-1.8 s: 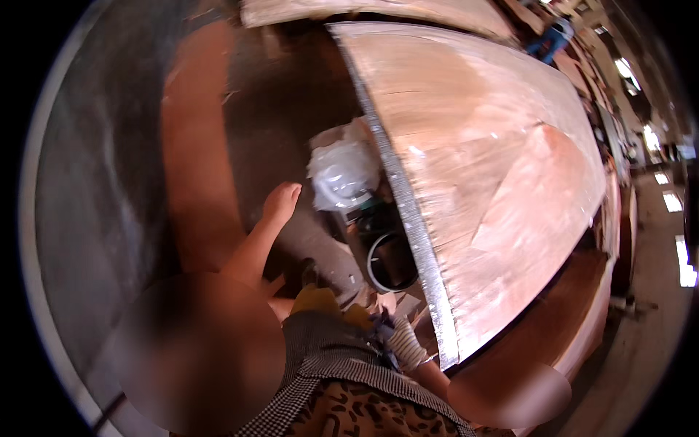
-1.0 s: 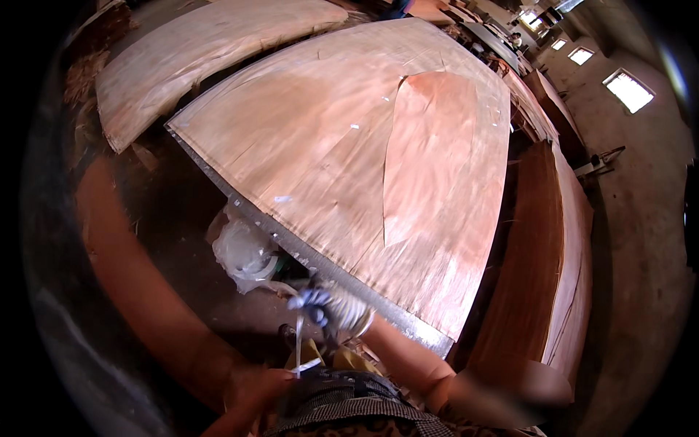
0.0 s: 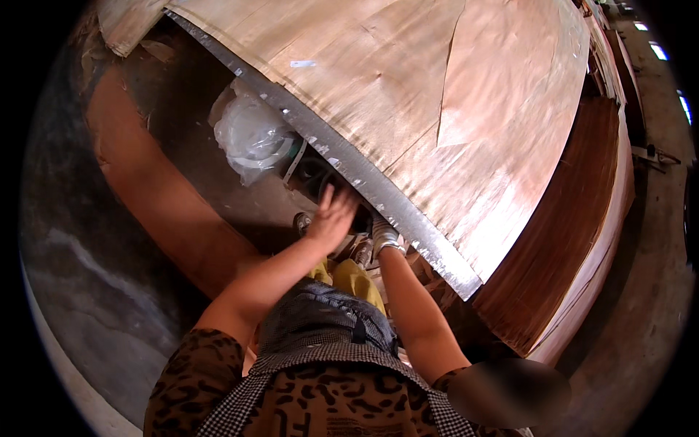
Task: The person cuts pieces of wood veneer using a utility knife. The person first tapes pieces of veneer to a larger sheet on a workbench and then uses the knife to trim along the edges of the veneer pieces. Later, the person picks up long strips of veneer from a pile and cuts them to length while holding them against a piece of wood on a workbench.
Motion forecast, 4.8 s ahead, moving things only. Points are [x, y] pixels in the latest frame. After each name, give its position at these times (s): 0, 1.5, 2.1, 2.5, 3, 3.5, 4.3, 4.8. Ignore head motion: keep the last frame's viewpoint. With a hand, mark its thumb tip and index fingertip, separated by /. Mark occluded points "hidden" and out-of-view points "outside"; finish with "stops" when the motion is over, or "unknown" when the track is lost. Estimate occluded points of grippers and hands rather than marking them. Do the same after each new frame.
white tape strip: [295, 164] [581, 243] [573, 185] [536, 153] [512, 157] [507, 125] [542, 139] [601, 121]
black utility knife: hidden [588, 248] [573, 153] [483, 127] [438, 143] [491, 81] [530, 83] [605, 91]
left hand: [348, 217]/[354, 200] [576, 244]/[572, 243] [565, 173]/[561, 170] [452, 190]/[445, 185] [444, 167]/[434, 146] [449, 98]/[438, 77] [531, 87]/[531, 72] [541, 63]/[538, 57]
right hand: [376, 205]/[386, 202] [593, 241]/[589, 237] [574, 154]/[572, 150] [481, 138]/[478, 140] [441, 139]/[438, 133] [486, 91]/[486, 95] [535, 80]/[531, 80] [603, 90]/[602, 90]

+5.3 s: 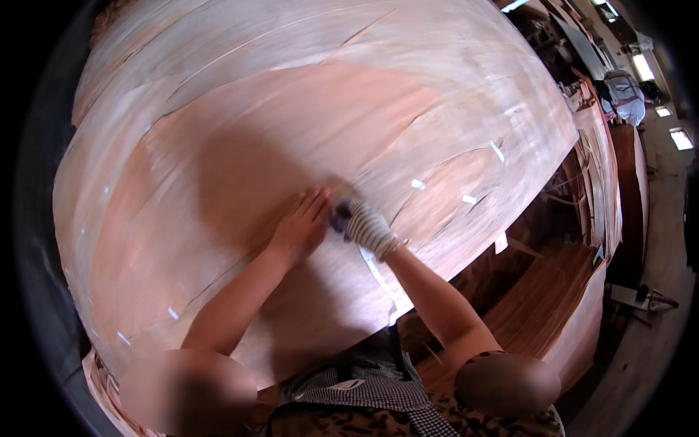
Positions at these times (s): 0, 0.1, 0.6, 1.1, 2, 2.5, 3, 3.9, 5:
white tape strip: [377, 273] [392, 273] [452, 191] hidden hidden [216, 244] [166, 242] [193, 161] [249, 126]
black utility knife: [343, 212] [396, 192] [461, 101] [485, 115] [323, 92] [187, 223] [126, 202] [185, 105] [243, 88]
left hand: [325, 224]/[330, 204] [328, 218]/[332, 202] [439, 104]/[442, 88] [442, 124]/[444, 115] [255, 93]/[252, 81] [128, 265]/[118, 251] [116, 236]/[107, 221] [145, 139]/[140, 125] [209, 116]/[211, 97]
right hand: [349, 211]/[353, 204] [394, 195]/[397, 192] [445, 101]/[449, 109] [468, 115]/[469, 117] [325, 97]/[321, 96] [184, 231]/[188, 229] [123, 211]/[131, 206] [176, 115]/[181, 116] [228, 97]/[235, 94]

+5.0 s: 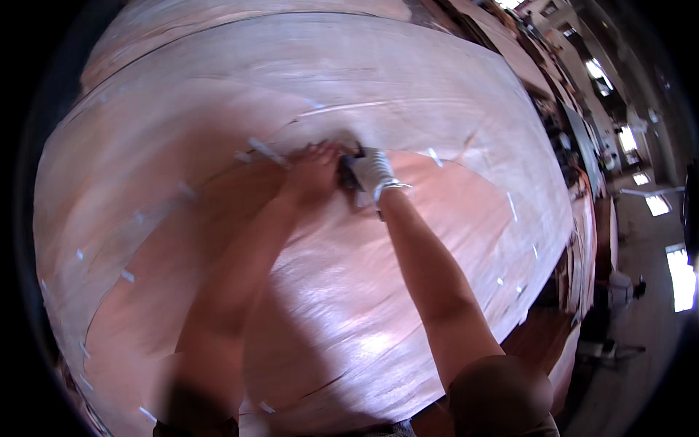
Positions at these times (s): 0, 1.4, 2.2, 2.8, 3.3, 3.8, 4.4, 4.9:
white tape strip: [359, 198] [375, 307] hidden hidden hidden hidden hidden hidden
black utility knife: [359, 153] [397, 306] [334, 433] [246, 434] [280, 435] outside hidden hidden
left hand: [324, 174]/[327, 151] [357, 333]/[364, 314] outside unknown
right hand: [340, 157]/[345, 154] [382, 315]/[384, 314] [329, 436]/[328, 432] outside/[257, 434] [269, 436]/[273, 432] outside outside outside

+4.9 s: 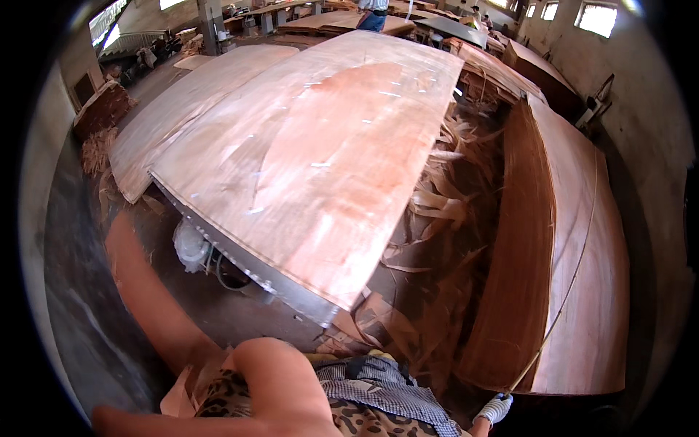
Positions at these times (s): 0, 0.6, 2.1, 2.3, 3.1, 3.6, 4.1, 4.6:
large pale veneer sheet: [311, 142] [311, 142] [307, 143] [324, 147] [314, 138] [353, 149] [449, 201] [494, 222]
oval pink veneer patch: [322, 120] [322, 120] [332, 121] [342, 127] [332, 129] hidden hidden hidden
black utility knife: hidden hidden hidden hidden [153, 237] [214, 289] [419, 405] [527, 402]
long bamboo stick: [579, 268] [231, 164] [119, 170] [145, 164] [95, 137] [69, 145] [146, 324] [520, 371]
narrow torn veneer strip: hidden hidden hidden hidden hidden hidden [349, 89] [456, 157]
right hand: [502, 394]/[505, 396] [376, 286]/[375, 289] [150, 270]/[152, 276] [170, 295]/[167, 295] [167, 212]/[165, 219] [230, 259]/[225, 264] [414, 390]/[409, 392] [523, 394]/[520, 395]

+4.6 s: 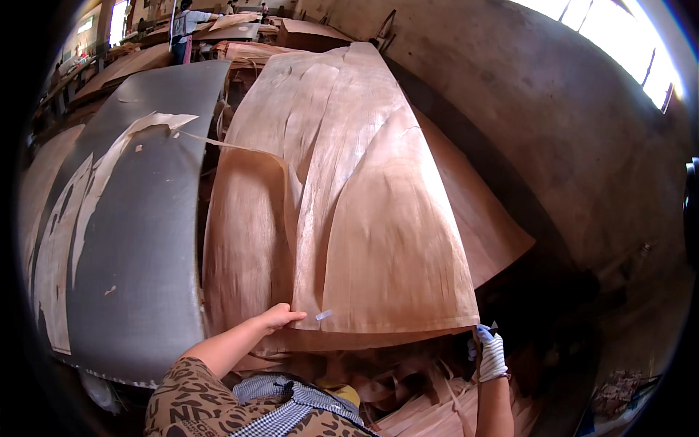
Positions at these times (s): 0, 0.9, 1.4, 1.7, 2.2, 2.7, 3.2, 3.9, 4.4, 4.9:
large pale veneer sheet: [344, 202] [307, 201] [320, 206] [326, 216] [329, 230] [332, 253] [340, 259] [339, 258] [344, 239] [353, 225]
black utility knife: [491, 330] [494, 310] [482, 303] [469, 315] [458, 307] [467, 307] [460, 311] [453, 312] [447, 320] [440, 330]
long bamboo stick: [477, 339] hidden hidden hidden hidden [476, 347] [468, 350] [460, 350] [440, 343] [433, 318]
narrow torn veneer strip: [282, 169] [261, 197] [286, 205] [302, 214] [303, 210] [301, 215] [314, 219] [309, 217] [316, 217] [316, 217]
left hand: [307, 317]/[302, 322] [239, 338]/[248, 341] [250, 334]/[256, 331] [251, 341]/[252, 336] [257, 334]/[256, 329] [255, 346]/[256, 346] [258, 347]/[261, 349] [254, 349]/[257, 352] [270, 338]/[264, 338] [330, 339]/[323, 323]
right hand: [482, 329]/[479, 330] [480, 310]/[482, 307] [473, 298]/[475, 296] [461, 309]/[462, 309] [454, 303]/[456, 302] [462, 306]/[463, 301] [453, 310]/[453, 307] [450, 316]/[450, 309] [442, 393]/[442, 390] [431, 329]/[433, 329]

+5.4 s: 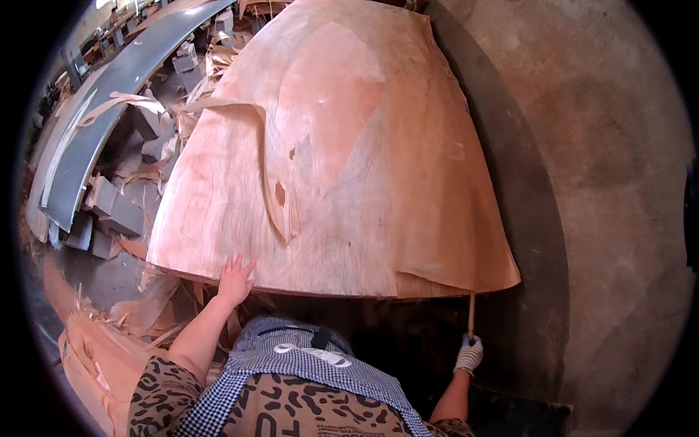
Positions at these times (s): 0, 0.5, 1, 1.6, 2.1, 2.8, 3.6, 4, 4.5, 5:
large pale veneer sheet: [333, 153] [336, 135] stops
black utility knife: [471, 342] [453, 342] [397, 350] [306, 252] [160, 228] [83, 214] [67, 199] hidden hidden hidden
long bamboo stick: [472, 311] [460, 183] [392, 160] [229, 99] [122, 148] [75, 161] [42, 183] [34, 190] hidden hidden
narrow torn veneer strip: [262, 126] [262, 123] [210, 125] [140, 186] hidden hidden hidden hidden hidden hidden
wide veneer scrap with holes: [63, 147] [63, 147] [63, 147] [63, 147] [63, 147] [63, 147] [63, 147] [54, 166] [50, 163] [43, 186]
left hand: [251, 284]/[253, 262] [289, 206]/[284, 196] [171, 179]/[169, 171] [169, 291]/[164, 285] [152, 279]/[157, 273] [81, 276]/[86, 282] [42, 263]/[45, 266] [36, 270]/[38, 271] unknown
right hand: [467, 336]/[472, 340] [450, 336]/[454, 340] [385, 340]/[386, 347] [292, 239]/[298, 246] [148, 206]/[152, 212] [79, 218]/[82, 218] [65, 203]/[68, 202] [62, 195]/[67, 189] [53, 191]/[54, 184] [45, 208]/[47, 202]

